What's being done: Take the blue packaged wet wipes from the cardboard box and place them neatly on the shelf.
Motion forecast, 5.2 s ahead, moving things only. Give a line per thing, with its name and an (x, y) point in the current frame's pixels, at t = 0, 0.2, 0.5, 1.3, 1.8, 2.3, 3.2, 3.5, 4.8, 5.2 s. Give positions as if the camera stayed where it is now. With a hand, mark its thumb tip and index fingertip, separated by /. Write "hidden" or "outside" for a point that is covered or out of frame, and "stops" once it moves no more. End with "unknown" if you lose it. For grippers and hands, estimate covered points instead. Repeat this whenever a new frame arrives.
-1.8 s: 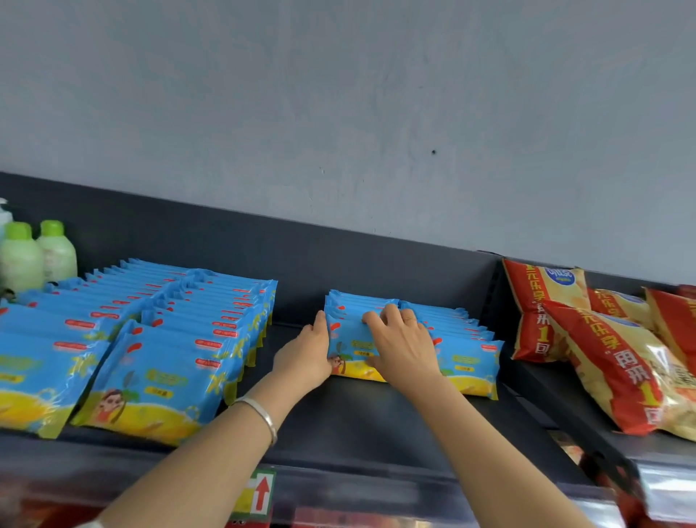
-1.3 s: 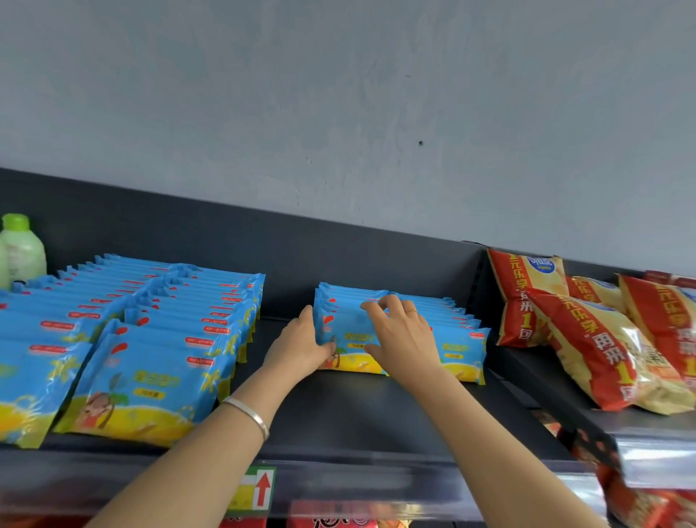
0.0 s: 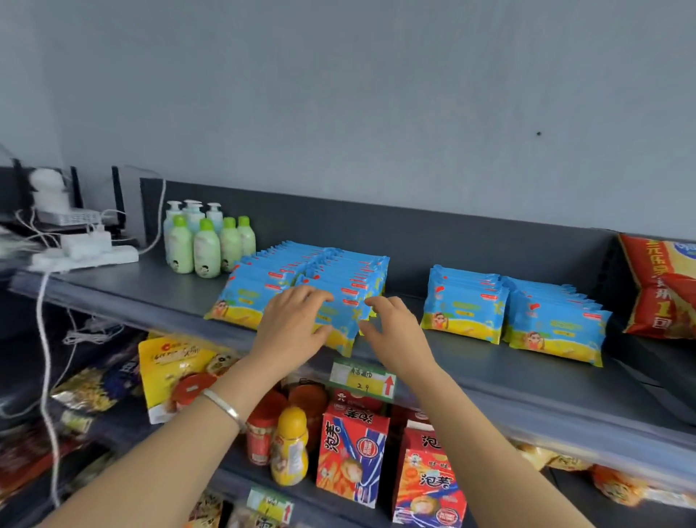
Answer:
left hand: (333, 320)/(333, 291) (323, 314)/(323, 280) (337, 320)/(341, 280) (343, 327)/(348, 275) (337, 297)/(345, 268) (350, 257)/(350, 253) (358, 257)/(359, 259) (360, 259)/(357, 261) (358, 258)/(353, 267) (358, 257)/(360, 256)
right hand: (361, 317)/(365, 294) (375, 297)/(375, 287) (375, 296)/(373, 311) (377, 291)/(375, 298) (389, 283)/(387, 283) (393, 265)/(386, 266) (373, 260)/(375, 261) (385, 257)/(384, 259) (387, 257)/(390, 259) (408, 256)/(402, 260)

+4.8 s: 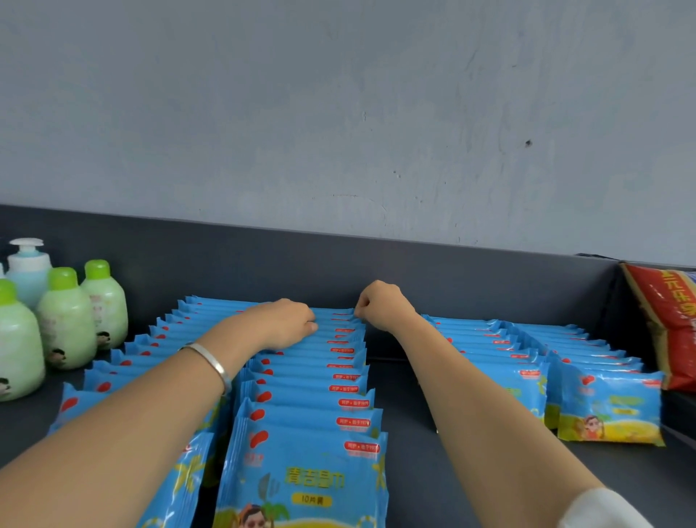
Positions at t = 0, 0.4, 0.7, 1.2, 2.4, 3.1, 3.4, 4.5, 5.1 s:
left hand: (316, 321)/(306, 332) (317, 321)/(316, 314) (324, 325)/(324, 311) (172, 361)/(182, 346) (78, 343)/(108, 361) (140, 330)/(165, 321) (142, 322)/(155, 333) (166, 307)/(186, 313) (167, 288)/(189, 320)
right hand: (354, 309)/(357, 311) (387, 309)/(376, 312) (388, 310)/(373, 314) (258, 369)/(249, 358) (103, 465)/(150, 381) (205, 340)/(212, 332) (200, 328)/(207, 325) (208, 315)/(211, 309) (228, 312)/(241, 318)

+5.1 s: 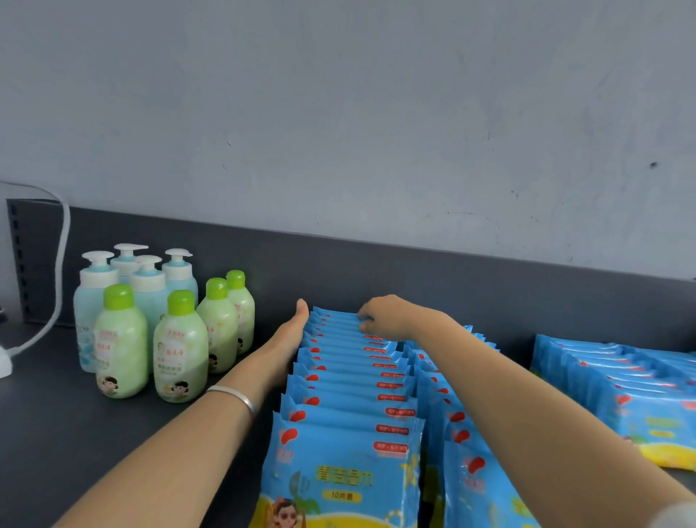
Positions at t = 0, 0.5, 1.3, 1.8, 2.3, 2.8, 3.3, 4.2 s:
left hand: (307, 300)/(329, 332) (330, 324)/(327, 304) outside/(464, 385) (479, 497)/(437, 378) (361, 441)/(265, 371) (345, 411)/(311, 381) (341, 336)/(323, 308) (338, 325)/(310, 313)
right hand: (358, 325)/(364, 330) (365, 347)/(362, 322) (552, 506)/(575, 396) (519, 506)/(551, 393) (506, 508)/(532, 416) (512, 486)/(513, 417) (515, 363)/(518, 347) (465, 340)/(469, 341)

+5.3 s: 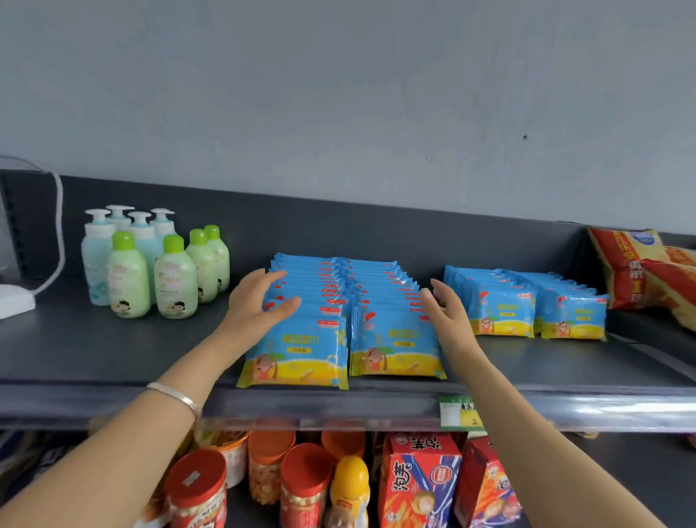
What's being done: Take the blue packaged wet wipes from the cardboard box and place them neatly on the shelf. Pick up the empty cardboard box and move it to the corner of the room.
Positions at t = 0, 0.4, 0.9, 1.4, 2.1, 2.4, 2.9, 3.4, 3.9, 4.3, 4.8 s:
left hand: (301, 294)/(286, 275) (338, 359)/(335, 298) (342, 361)/(339, 296) (345, 352)/(346, 303) (387, 341)/(386, 324) (458, 363)/(454, 349) outside/(682, 460) outside outside outside unknown
right hand: (421, 292)/(428, 281) (374, 354)/(373, 298) (384, 353)/(384, 292) (375, 350)/(407, 289) (414, 332)/(418, 314) (490, 353)/(489, 336) outside outside outside outside unknown

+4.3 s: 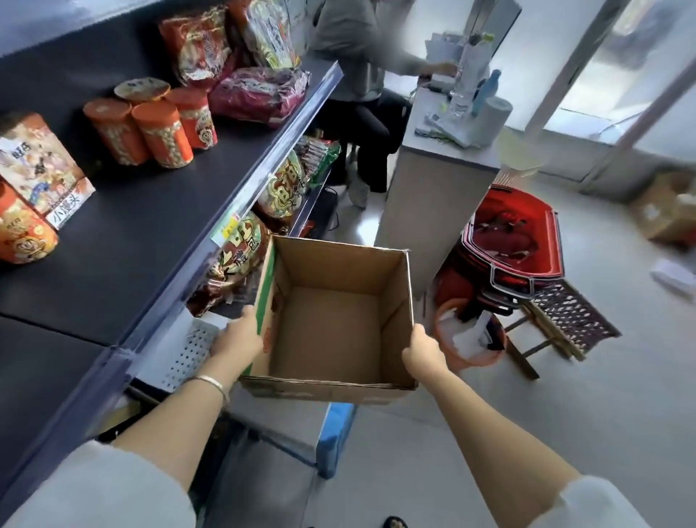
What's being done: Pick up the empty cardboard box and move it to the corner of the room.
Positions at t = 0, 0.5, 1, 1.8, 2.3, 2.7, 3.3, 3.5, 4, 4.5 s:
open cardboard box with green stripe: (332, 323) (579, 272) outside outside outside outside outside outside outside outside
left hand: (248, 331)/(246, 315) (487, 249)/(486, 236) (688, 225)/(691, 210) outside outside outside outside outside outside outside
right hand: (415, 350)/(414, 340) (651, 341)/(647, 324) outside outside outside outside outside outside outside outside

